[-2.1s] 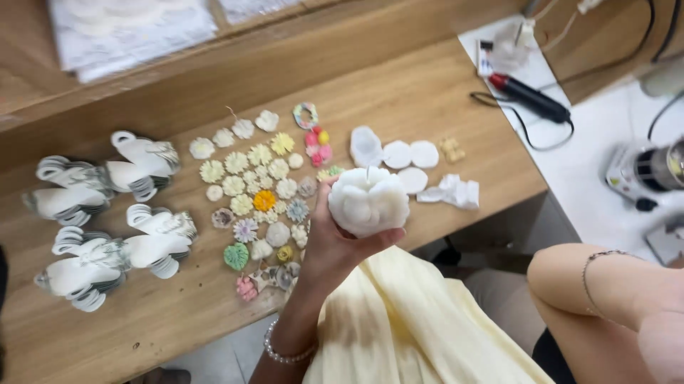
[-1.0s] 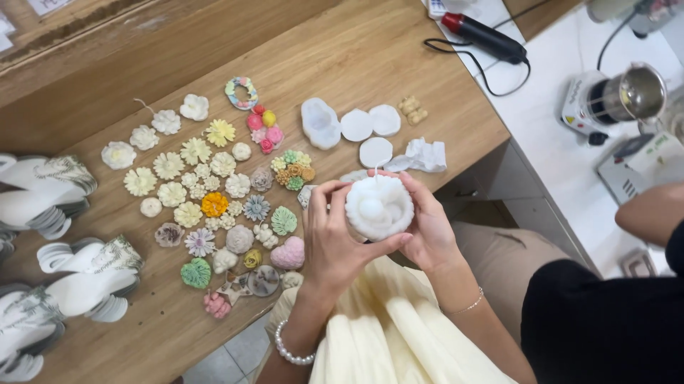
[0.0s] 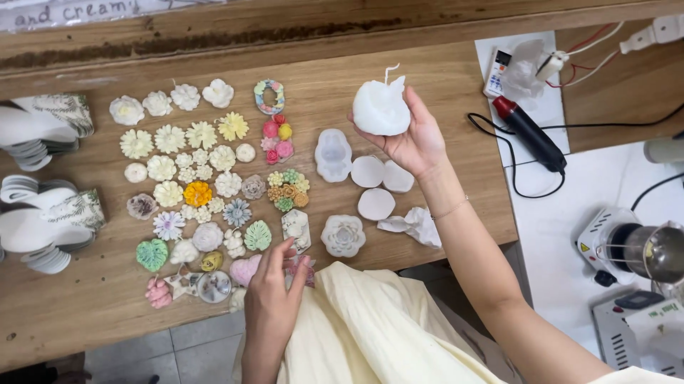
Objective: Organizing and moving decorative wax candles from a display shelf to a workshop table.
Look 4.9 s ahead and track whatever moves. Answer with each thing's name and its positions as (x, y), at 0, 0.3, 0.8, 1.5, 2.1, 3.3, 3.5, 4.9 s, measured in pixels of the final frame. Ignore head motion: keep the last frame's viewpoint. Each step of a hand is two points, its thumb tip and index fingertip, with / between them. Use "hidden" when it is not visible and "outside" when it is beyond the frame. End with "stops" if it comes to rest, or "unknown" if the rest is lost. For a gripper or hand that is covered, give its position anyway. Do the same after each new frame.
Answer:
round white sculpted candle: (382, 108) (367, 121) (353, 100) (318, 81) (312, 89) (311, 73) (308, 72) hidden
left hand: (307, 259)/(290, 240) (337, 255)/(324, 235) (331, 275)/(319, 256) (324, 296)/(313, 275) (324, 299)/(314, 279) (309, 328)/(291, 313) (311, 327)/(292, 313) outside
right hand: (410, 91)/(371, 90) (398, 129)/(367, 94) (356, 115)/(350, 85) (310, 103)/(312, 67) (308, 109)/(308, 77) (318, 95)/(308, 54) (318, 99)/(312, 53) outside

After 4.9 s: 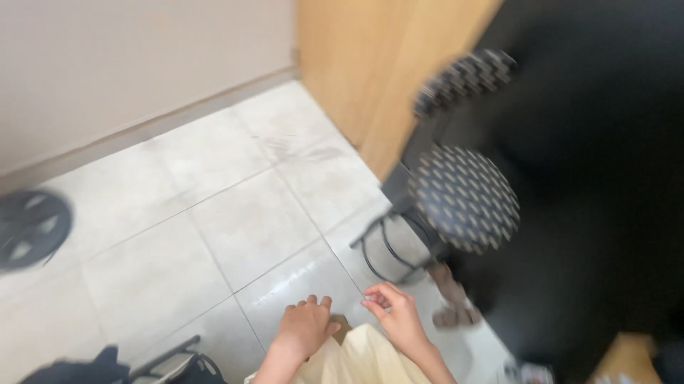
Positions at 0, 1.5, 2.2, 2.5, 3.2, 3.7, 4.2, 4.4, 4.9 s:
left hand: (338, 328)/(324, 309) outside outside outside unknown
right hand: (366, 303)/(368, 294) outside outside outside unknown

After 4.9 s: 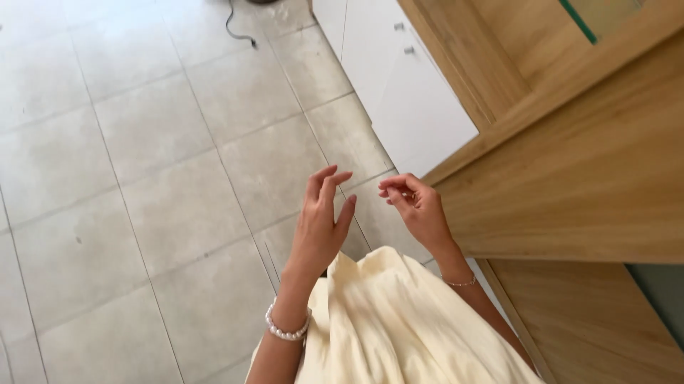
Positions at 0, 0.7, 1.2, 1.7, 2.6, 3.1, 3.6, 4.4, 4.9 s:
left hand: (352, 196)/(345, 170) outside outside outside outside outside outside outside outside
right hand: (390, 186)/(381, 183) outside outside outside outside outside outside outside outside

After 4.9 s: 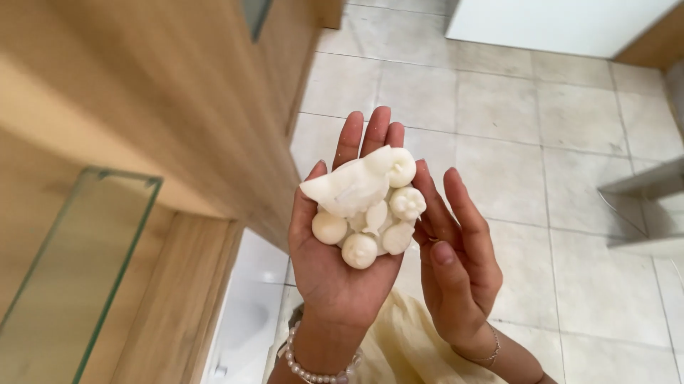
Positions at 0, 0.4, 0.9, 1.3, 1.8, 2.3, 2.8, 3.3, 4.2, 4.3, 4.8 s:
white bear figurine candle: (363, 205) (418, 53) outside outside outside outside outside outside outside outside outside
left hand: (316, 169)/(357, 111) (397, 15)/outside outside outside outside outside outside outside outside outside outside
right hand: (444, 242)/(445, 179) (467, 75)/(484, 38) outside outside outside outside outside outside outside outside outside

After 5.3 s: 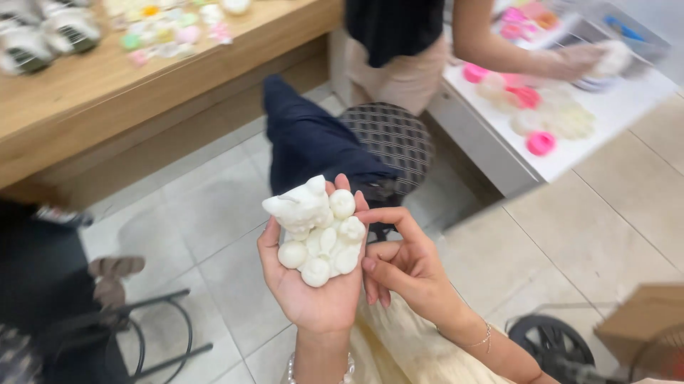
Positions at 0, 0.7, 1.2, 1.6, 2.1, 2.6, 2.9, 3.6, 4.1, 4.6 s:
white bear figurine candle: (314, 229) (517, 172) (544, 165) (459, 182) (274, 249) (150, 256) (98, 150) (96, 13) outside outside
left hand: (271, 219)/(306, 185) (473, 155)/(515, 141) (498, 150)/(539, 137) (419, 165)/(456, 150) (237, 235)/(273, 201) (116, 248)/(152, 193) (79, 156)/(98, 118) (90, 26)/(107, 6) outside outside
right hand: (369, 259)/(362, 219) (537, 214)/(533, 189) (560, 210)/(563, 183) (491, 225)/(496, 193) (342, 272)/(337, 241) (210, 191)/(193, 182) (107, 97)/(90, 89) (109, 4)/(111, 1) outside outside

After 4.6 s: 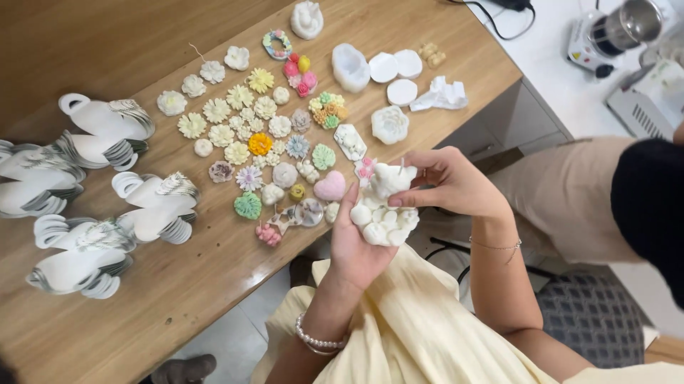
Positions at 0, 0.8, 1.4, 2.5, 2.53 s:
white bear figurine candle: (385, 203) (370, 9) (341, 6) (340, 0) (340, 0)
left hand: (354, 186)/(386, 170) (332, 181)/(346, 162) (313, 288)/(316, 279) (329, 241)/(332, 232) (330, 240)/(333, 230)
right hand: (397, 202)/(385, 176) (371, 14)/outside (342, 8)/outside outside outside

